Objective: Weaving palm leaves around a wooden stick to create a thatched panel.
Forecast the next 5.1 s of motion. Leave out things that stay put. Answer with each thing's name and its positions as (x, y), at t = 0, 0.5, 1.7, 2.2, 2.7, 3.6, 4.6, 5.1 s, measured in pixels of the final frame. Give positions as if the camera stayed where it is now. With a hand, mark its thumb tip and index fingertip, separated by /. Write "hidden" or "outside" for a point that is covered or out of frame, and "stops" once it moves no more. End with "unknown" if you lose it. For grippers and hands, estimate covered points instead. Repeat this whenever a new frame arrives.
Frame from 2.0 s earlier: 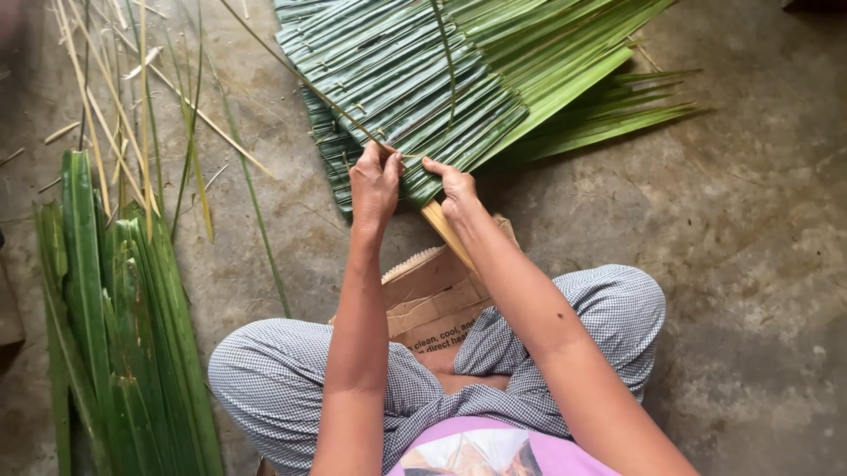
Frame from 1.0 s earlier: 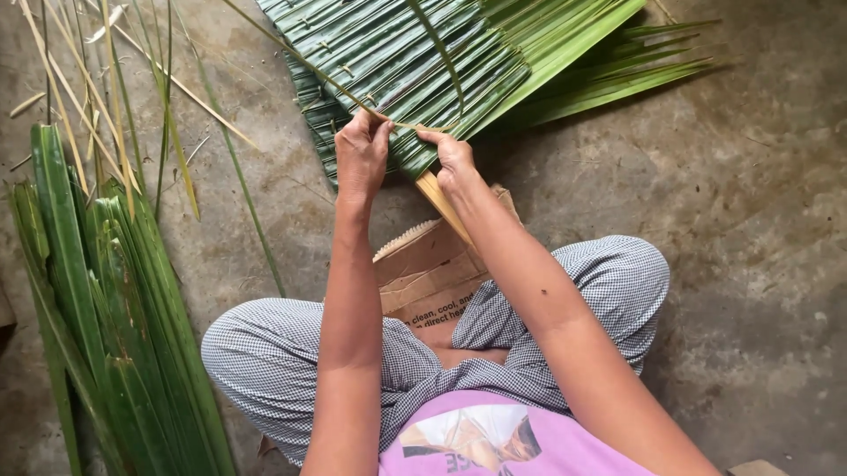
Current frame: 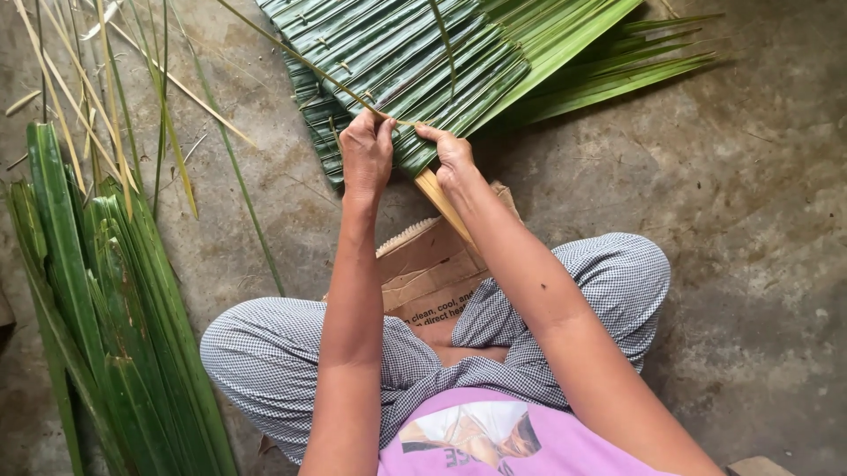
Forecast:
thin stitching strip: (307, 59) (333, 69) (576, 193) (576, 199) (558, 132) (541, 124) (541, 120) (546, 127)
left hand: (393, 120)/(394, 123) (395, 120)/(393, 126) (405, 127)/(401, 129) (405, 125)/(398, 127) (409, 151)/(414, 147) (393, 154)/(399, 148) (410, 160)/(411, 156) (414, 158)/(415, 164)
right hand: (412, 126)/(424, 129) (415, 127)/(425, 127) (420, 132)/(431, 134) (423, 130)/(432, 134) (420, 114)/(426, 118) (424, 99)/(430, 108) (415, 106)/(425, 114) (413, 108)/(424, 116)

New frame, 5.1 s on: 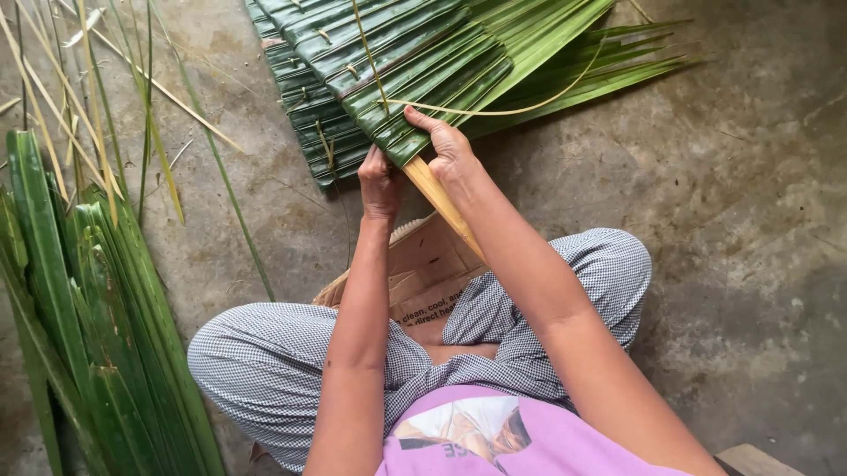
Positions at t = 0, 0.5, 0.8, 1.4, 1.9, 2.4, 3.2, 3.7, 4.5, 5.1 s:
thin stitching strip: (529, 108) (499, 102) (499, 102) (491, 95) (342, 45) (353, 30) (372, 29) (369, 22) (388, 65) (391, 63)
left hand: (402, 153)/(403, 158) (377, 155)/(384, 155) (396, 149)/(393, 142) (369, 108)/(377, 111) outside (347, 63)/(351, 64) (365, 81)/(366, 81) (397, 150)/(392, 138) (422, 121)/(416, 143) (406, 138)/(404, 139)
right hand: (400, 105)/(412, 113) (402, 108)/(416, 116) (404, 118)/(418, 125) (401, 115)/(416, 121) (405, 124)/(405, 124) (402, 119)/(404, 121) (403, 120)/(404, 121) (399, 116)/(413, 125) (410, 121)/(420, 133) (406, 119)/(420, 131)

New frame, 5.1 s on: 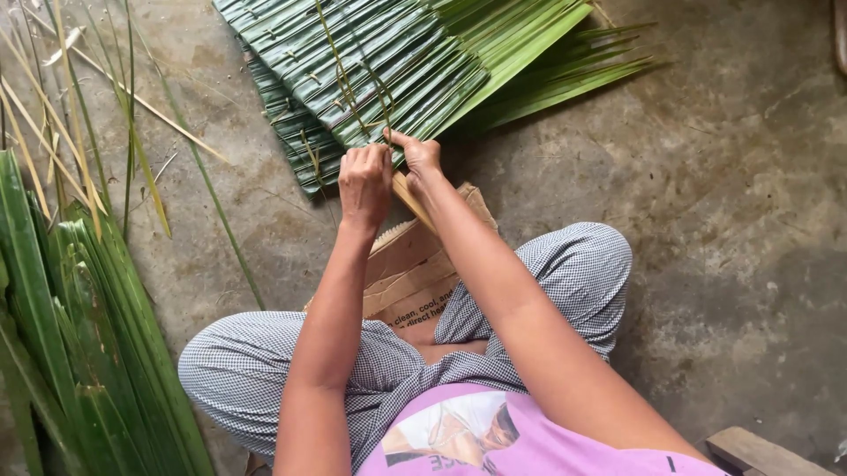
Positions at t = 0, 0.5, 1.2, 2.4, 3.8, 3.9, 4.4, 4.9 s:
thin stitching strip: (373, 77) (413, 91) (418, 73) (454, 106) stops
left hand: (390, 148)/(389, 149) (454, 157)/(450, 154) (431, 158)/(427, 165) (449, 178)/(462, 181) (349, 208)/(357, 191) (215, 219)/(212, 204) (115, 331)/(90, 334) (217, 234)/(199, 226)
right hand: (390, 130)/(404, 141) (394, 131)/(405, 143) (391, 138)/(396, 132) (382, 127)/(400, 137) (413, 105)/(416, 129) (410, 110)/(410, 123) (432, 163)/(427, 167) (446, 229)/(441, 238)

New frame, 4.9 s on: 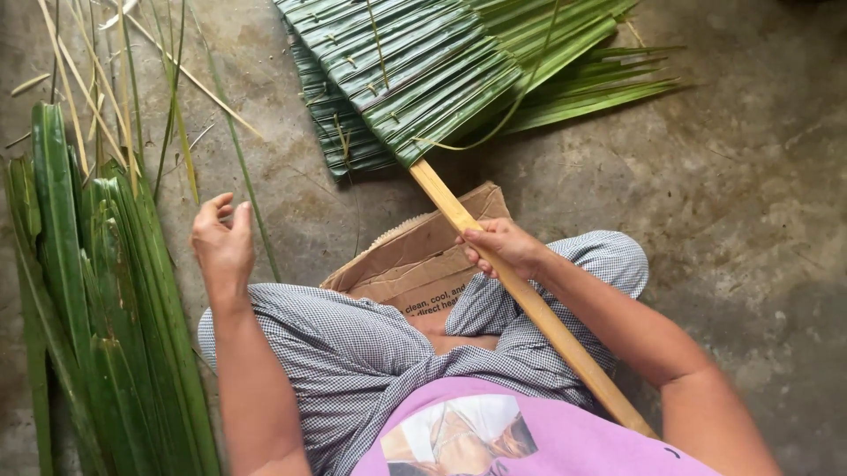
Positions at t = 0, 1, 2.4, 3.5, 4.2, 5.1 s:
long green palm leaf: hidden (124, 316) (125, 299) (223, 279) (227, 287) (247, 282)
left hand: (246, 208)/(230, 198) (171, 274)/(147, 274) (108, 316)/(99, 306) (155, 292)/(121, 291) (141, 304)/(90, 310) (147, 332)/(130, 325)
right hand: (467, 228)/(461, 237) (472, 191)/(467, 181) (400, 218)/(392, 207) (302, 201)/(295, 198) (301, 217)/(297, 208) (305, 226)/(301, 215)

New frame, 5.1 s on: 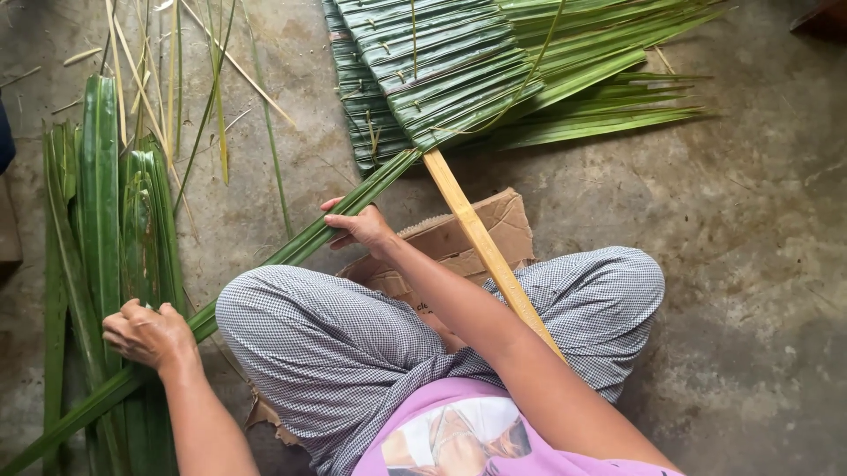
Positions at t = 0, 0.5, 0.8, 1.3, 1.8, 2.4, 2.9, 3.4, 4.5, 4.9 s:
long green palm leaf: (265, 271) (258, 273) (259, 274) (263, 272) (267, 269) (243, 294) (230, 266) (229, 257) (259, 257) (258, 249)
long green palm leaf: (79, 304) (79, 304) (79, 304) (78, 315) (191, 250) (242, 272) (223, 247) (168, 257) (196, 295) (197, 298)
left hand: (158, 313)/(142, 305) (156, 300)/(159, 305) (174, 318)/(140, 331) (122, 322)/(117, 329) (219, 122)/(214, 111) (333, 121)/(310, 108) (239, 206)/(241, 211) (227, 152)/(226, 139) (270, 161)/(265, 152) (278, 176)/(274, 168)
right hand: (326, 220)/(322, 209) (323, 221)/(319, 210) (324, 221)/(319, 211) (324, 221)/(315, 205) (320, 217)/(310, 195) (312, 196)/(315, 190) (301, 145)/(307, 140) (315, 152)/(305, 117) (315, 173)/(315, 158) (311, 180)/(312, 170)

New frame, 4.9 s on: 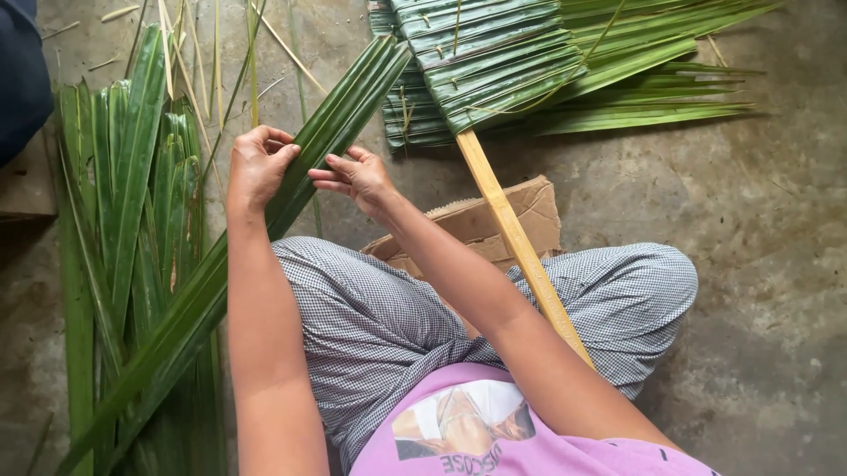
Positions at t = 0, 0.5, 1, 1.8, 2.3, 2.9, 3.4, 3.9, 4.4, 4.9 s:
long green palm leaf: (274, 225) (270, 226) (179, 251) (350, 199) (362, 202) (365, 210) (361, 211) (357, 212) (357, 211) (354, 220)
long green palm leaf: (212, 271) (210, 273) (173, 240) (346, 182) (355, 188) (359, 194) (356, 195) stops
left hand: (297, 152)/(293, 143) (294, 161)/(292, 150) (289, 184)/(293, 171) (467, 178)/(452, 138) (457, 176)/(450, 142) (457, 177)/(455, 139) (456, 178)/(460, 141) (454, 179)/(458, 142) (454, 177)/(455, 141) (429, 170)/(423, 162)
right hand: (330, 157)/(331, 148) (328, 151)/(330, 156) (326, 165)/(329, 182) (538, 119)/(522, 136) (528, 114)/(518, 123) (524, 115)/(514, 122) (498, 119)/(490, 134) (488, 121)/(492, 136) stops

